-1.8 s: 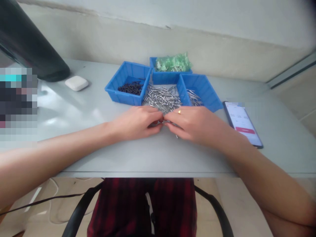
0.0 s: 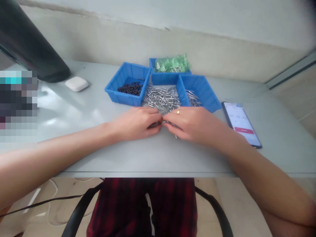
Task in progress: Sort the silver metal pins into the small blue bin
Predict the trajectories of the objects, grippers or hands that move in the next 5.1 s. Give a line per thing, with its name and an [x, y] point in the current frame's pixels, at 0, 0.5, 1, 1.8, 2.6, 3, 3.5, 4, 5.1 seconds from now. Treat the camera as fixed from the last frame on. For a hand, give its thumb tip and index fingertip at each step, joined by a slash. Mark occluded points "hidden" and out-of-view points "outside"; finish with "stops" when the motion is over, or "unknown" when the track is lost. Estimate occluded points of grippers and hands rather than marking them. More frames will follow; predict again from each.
left hand: [159, 125]/[154, 127] [160, 121]/[159, 123] [160, 118]/[162, 118] [161, 121]/[161, 121] [161, 123]/[160, 124] [160, 125]/[158, 126] [159, 126]/[156, 128] stops

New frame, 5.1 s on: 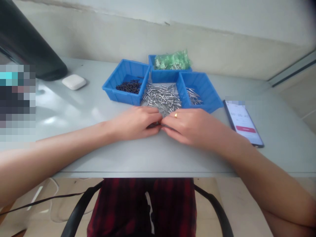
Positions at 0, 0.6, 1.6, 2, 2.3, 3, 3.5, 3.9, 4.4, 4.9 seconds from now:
small bunch of silver metal pins: [164, 126] [167, 114] [167, 113] [168, 113] [168, 115] [168, 120] [168, 121] [167, 121] [167, 123] [167, 124]
left hand: [158, 127]/[154, 128] [162, 115]/[162, 116] [165, 117]/[160, 119] [164, 116]/[160, 119] [163, 117]/[160, 120] [162, 124]/[159, 128] [162, 125]/[159, 129] [161, 127]/[161, 130] [160, 128]/[160, 130] [160, 130]/[160, 129]
right hand: [167, 127]/[170, 129] [170, 116]/[168, 117] [171, 117]/[164, 112] [171, 118]/[166, 113] [171, 118]/[167, 115] [171, 122]/[171, 123] [170, 123]/[172, 125] [170, 124]/[171, 124] [170, 125]/[172, 126] [169, 127]/[172, 127]

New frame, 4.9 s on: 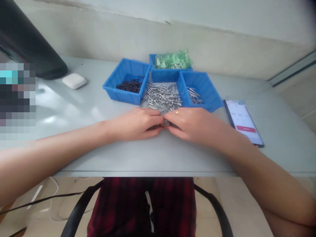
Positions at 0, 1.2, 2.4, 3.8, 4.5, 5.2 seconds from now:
left hand: [160, 129]/[161, 129] [161, 126]/[159, 129] [163, 123]/[157, 126] [159, 124]/[155, 126] stops
right hand: [170, 126]/[172, 127] [169, 124]/[171, 124] [171, 119]/[171, 122] [170, 121]/[171, 123] [170, 124]/[173, 126] [170, 124]/[173, 125]

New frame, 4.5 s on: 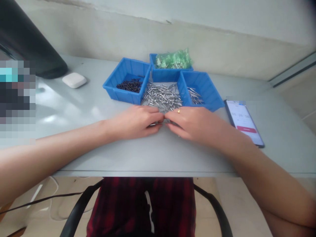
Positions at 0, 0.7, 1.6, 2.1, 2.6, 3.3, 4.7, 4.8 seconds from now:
left hand: [158, 126]/[156, 126] [159, 126]/[157, 126] [159, 126]/[156, 126] [158, 126]/[156, 126] [159, 126]/[156, 126] [160, 120]/[159, 122] [162, 117]/[162, 118] [162, 118]/[162, 118]

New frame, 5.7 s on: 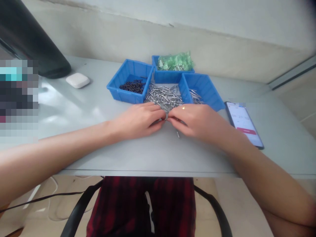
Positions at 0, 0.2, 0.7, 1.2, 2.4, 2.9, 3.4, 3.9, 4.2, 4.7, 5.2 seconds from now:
small bunch of silver metal pins: [172, 118] [173, 119] [172, 119] hidden [181, 116] [177, 112] [177, 110] [175, 115] [175, 113] [173, 108] [173, 110]
silver metal pin: hidden hidden hidden hidden [172, 141] [164, 111] [165, 107] [163, 113] [163, 113] [162, 106] [163, 106]
left hand: [162, 122]/[161, 122] [163, 123]/[160, 123] [166, 125]/[160, 124] [162, 122]/[160, 124] [168, 133]/[167, 134] [162, 110]/[164, 112] [167, 109]/[169, 110] [165, 118]/[167, 115] [166, 118]/[167, 117] [167, 109]/[167, 108] [166, 110]/[166, 108]
right hand: [172, 119]/[172, 121] [172, 120]/[172, 121] [171, 120]/[172, 122] [175, 113]/[170, 114] [175, 112]/[173, 115] [172, 113]/[171, 113] [173, 113]/[173, 113] [171, 117]/[173, 120] [172, 116]/[171, 117] [175, 111]/[174, 112] [174, 113]/[173, 114]

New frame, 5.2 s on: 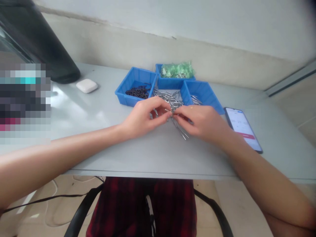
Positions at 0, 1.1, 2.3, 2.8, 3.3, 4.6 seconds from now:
small bunch of silver metal pins: [176, 114] [175, 115] [197, 95] hidden hidden hidden
left hand: [170, 115]/[169, 113] [172, 116]/[172, 115] [168, 128]/[168, 127] [168, 129]/[172, 127] [168, 130]/[169, 130] [169, 130]/[167, 130]
right hand: [177, 117]/[175, 118] [178, 121]/[175, 119] [196, 96]/[194, 97] [195, 98]/[191, 100] stops

